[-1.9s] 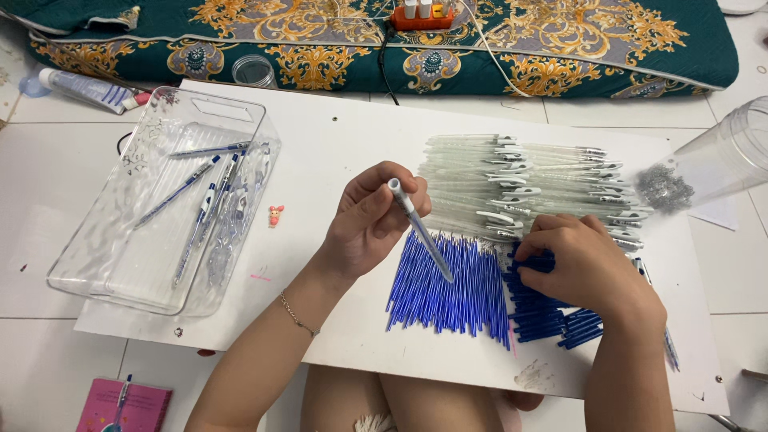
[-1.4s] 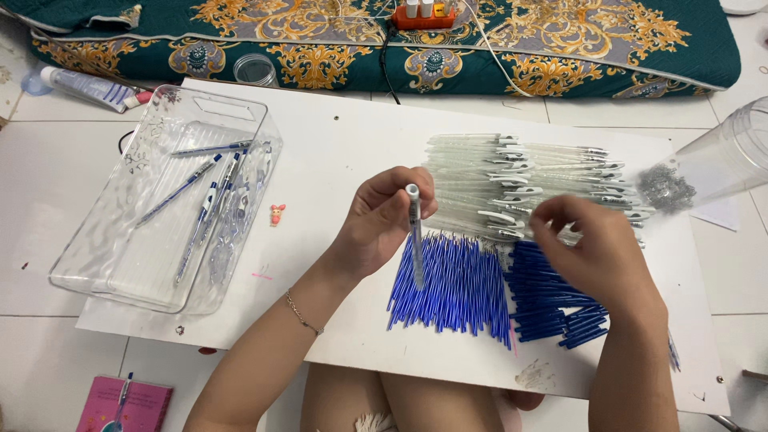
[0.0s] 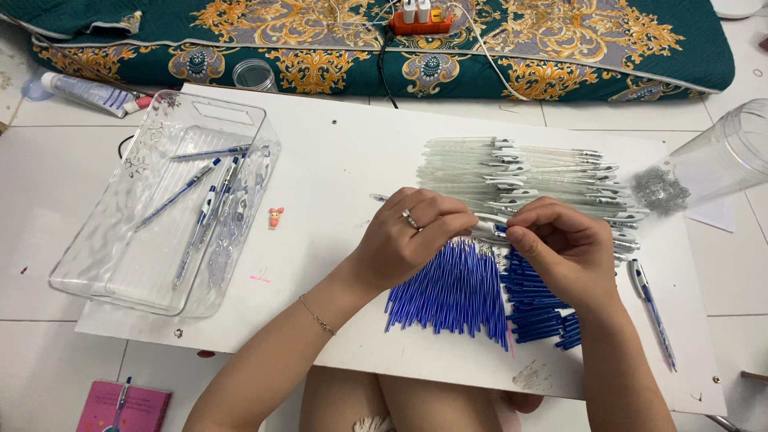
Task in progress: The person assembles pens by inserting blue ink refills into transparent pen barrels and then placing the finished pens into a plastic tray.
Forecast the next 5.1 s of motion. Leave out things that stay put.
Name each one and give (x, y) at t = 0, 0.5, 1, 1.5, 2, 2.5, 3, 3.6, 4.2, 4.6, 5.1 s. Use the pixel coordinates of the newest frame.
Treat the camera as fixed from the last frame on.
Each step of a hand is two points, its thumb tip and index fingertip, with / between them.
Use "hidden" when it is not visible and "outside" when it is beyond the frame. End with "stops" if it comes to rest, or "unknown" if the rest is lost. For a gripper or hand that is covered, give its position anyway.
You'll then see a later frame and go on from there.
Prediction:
transparent pen barrel with white clip: (439, 212) (436, 212) (432, 207) (436, 215) (418, 197) (300, 196) (193, 196) stops
dark blue pen plunger: (502, 229) (504, 227) (506, 215) (503, 224) (482, 200) hidden hidden hidden hidden hidden hidden
left hand: (475, 223)/(477, 219) (477, 222)/(477, 223) (466, 214)/(472, 201) (470, 225)/(468, 212) (464, 211)/(462, 210) (238, 158)/(233, 148) (420, 259)/(394, 273) (413, 248)/(398, 263) (464, 241)/(488, 247) (471, 242)/(499, 249) (471, 241)/(489, 253)
right hand: (509, 230)/(511, 224) (500, 222)/(500, 210) (521, 212)/(510, 218) (503, 222)/(489, 213) (484, 229)/(486, 196) (482, 227)/(470, 204) (491, 250)/(496, 250) (490, 246)/(493, 246) (517, 214)/(513, 207) (518, 215)/(515, 210) (506, 222)/(506, 220)

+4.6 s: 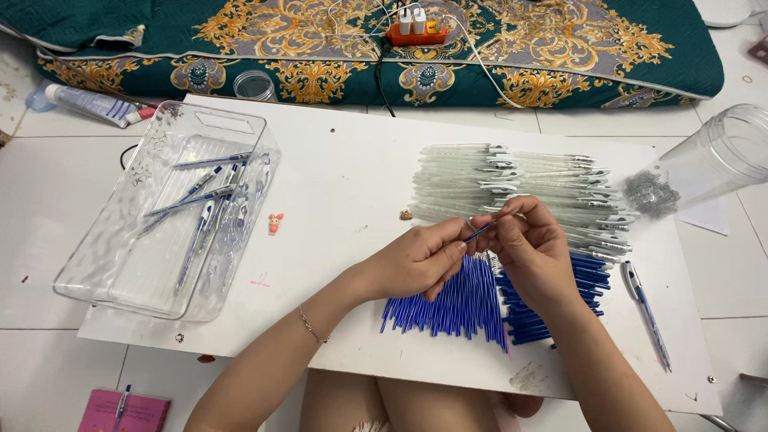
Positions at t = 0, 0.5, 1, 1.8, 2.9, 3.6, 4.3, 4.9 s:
blue ink refill: (466, 239) (464, 241) (451, 208) (378, 170) (468, 230) hidden hidden hidden
transparent pen barrel with white clip: hidden hidden hidden (453, 218) (569, 194) (439, 207) (445, 222) (448, 221)
left hand: (459, 244)/(486, 250) (460, 244)/(477, 255) (444, 214)/(462, 202) (369, 169)/(381, 167) (463, 236)/(470, 242) (435, 214)/(453, 202) (453, 222)/(463, 216) (452, 225)/(466, 216)
right hand: (504, 218)/(502, 213) (493, 225)/(493, 223) (488, 226)/(483, 208) (472, 227)/(473, 223) (535, 206)/(539, 199) (512, 264)/(502, 257) (543, 273)/(534, 269) (547, 274)/(540, 272)

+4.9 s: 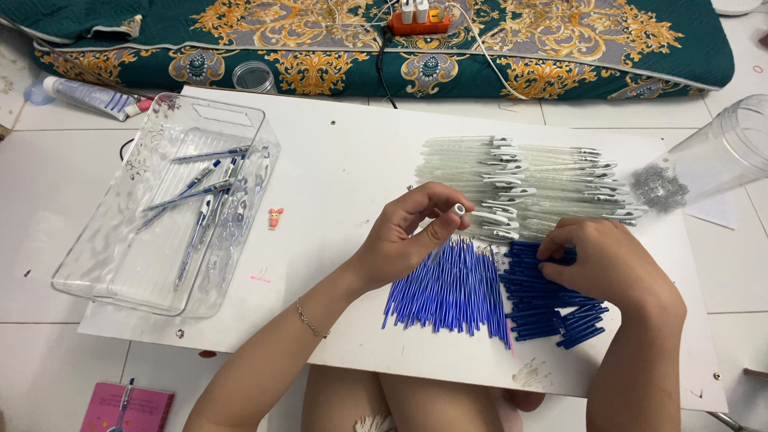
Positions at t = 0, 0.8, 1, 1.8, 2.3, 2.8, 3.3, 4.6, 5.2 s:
transparent pen barrel with white clip: (451, 215) (429, 218) (430, 222) (419, 228) (402, 230) (412, 230) (413, 229) (160, 230) (160, 230)
dark blue pen plunger: (554, 257) (492, 240) (488, 237) (487, 236) (486, 235) hidden hidden hidden hidden
left hand: (456, 219)/(469, 210) (475, 236)/(475, 228) (474, 237)/(476, 225) (474, 233)/(479, 220) (474, 234)/(473, 223) (474, 237)/(473, 224) (473, 237)/(471, 225) (247, 130)/(213, 109) (390, 253)/(383, 269)
right hand: (552, 269)/(544, 267) (496, 242)/(500, 240) (493, 243)/(489, 235) (485, 230)/(480, 230) (483, 231)/(482, 230) (477, 236)/(481, 229) (478, 233)/(480, 227) (492, 254)/(493, 248) (492, 258)/(492, 256)

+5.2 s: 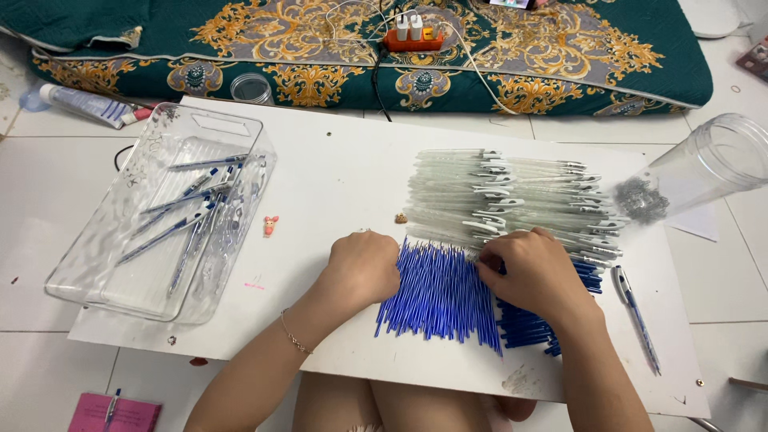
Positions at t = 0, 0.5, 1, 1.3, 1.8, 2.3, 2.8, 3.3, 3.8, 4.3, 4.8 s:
blue ink refill: hidden hidden hidden (408, 246) (450, 240) (450, 241) (451, 244) (451, 245) (453, 243) (453, 219) (444, 217)
left hand: (384, 261)/(377, 277) (385, 255)/(381, 266) (385, 254)/(382, 244) (386, 242)/(382, 235) (441, 245)/(430, 240) (442, 245)/(432, 239) (444, 245)/(433, 241) (444, 245)/(435, 243) (444, 243)/(436, 242) (426, 221)/(437, 221) (433, 222)/(438, 221)
right hand: (484, 266)/(483, 265) (485, 257)/(488, 258) (485, 242)/(477, 236) (471, 241)/(462, 237) (493, 224)/(475, 229) (493, 229)/(472, 236) (483, 234)/(464, 241) (491, 230)/(473, 234) (487, 231)/(470, 235) (482, 235)/(478, 224) (511, 205)/(514, 202)

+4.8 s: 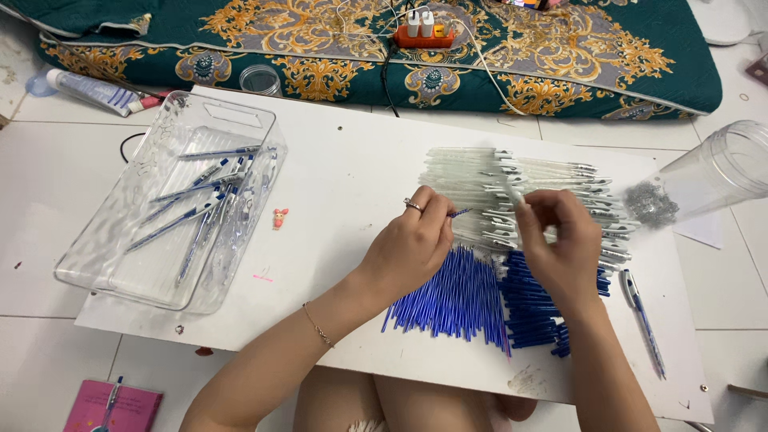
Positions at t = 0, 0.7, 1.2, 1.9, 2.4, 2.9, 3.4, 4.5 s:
blue ink refill: (456, 214) (462, 229) hidden hidden hidden hidden hidden hidden
transparent pen barrel with white clip: (505, 178) (533, 194) (485, 232) (461, 240) (460, 233) (462, 221) (440, 217) (440, 216)
dark blue pen plunger: hidden hidden hidden hidden (548, 262) (505, 226) (500, 233) (498, 230)
left hand: (445, 219)/(450, 217) (456, 228)/(464, 225) (470, 246)/(499, 224) (464, 226)/(480, 220) (475, 242)/(485, 227) (459, 233)/(481, 218) (467, 219)/(472, 225) (459, 219)/(471, 204)
right hand: (523, 205)/(525, 201) (491, 221)/(489, 227) (502, 239)/(496, 260) (546, 270)/(533, 258) (541, 265)/(540, 261) (512, 224)/(506, 224) (510, 230)/(497, 222) (494, 229)/(492, 223)

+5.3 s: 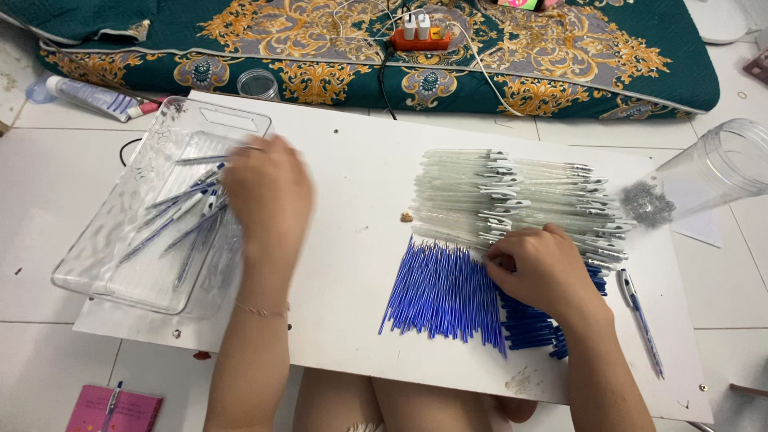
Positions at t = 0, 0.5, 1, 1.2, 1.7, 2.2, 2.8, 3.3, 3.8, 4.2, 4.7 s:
blue ink refill: hidden hidden hidden (422, 233) (459, 243) (460, 242) (458, 236) (460, 236) (456, 251) (462, 268) hidden
transparent pen barrel with white clip: hidden hidden hidden hidden hidden hidden hidden (567, 194) (525, 207) (487, 246) (467, 238)
left hand: (288, 156)/(278, 157) (407, 275)/(388, 284) (406, 272)/(389, 278) (420, 240)/(412, 252) (445, 256)/(444, 255) (449, 251)/(447, 251) (447, 244)/(445, 245) (450, 247)/(447, 245) (457, 256)/(456, 252) (466, 260)/(500, 244) (463, 241)/(472, 227)
right hand: (491, 262)/(493, 262) (491, 262)/(491, 264) (494, 241)/(493, 242) (498, 224)/(489, 210) (502, 224)/(501, 216) (477, 241)/(475, 229) (478, 245)/(479, 239) (544, 208)/(540, 201) (518, 216)/(507, 213) (511, 226)/(508, 249) (533, 296)/(522, 284)

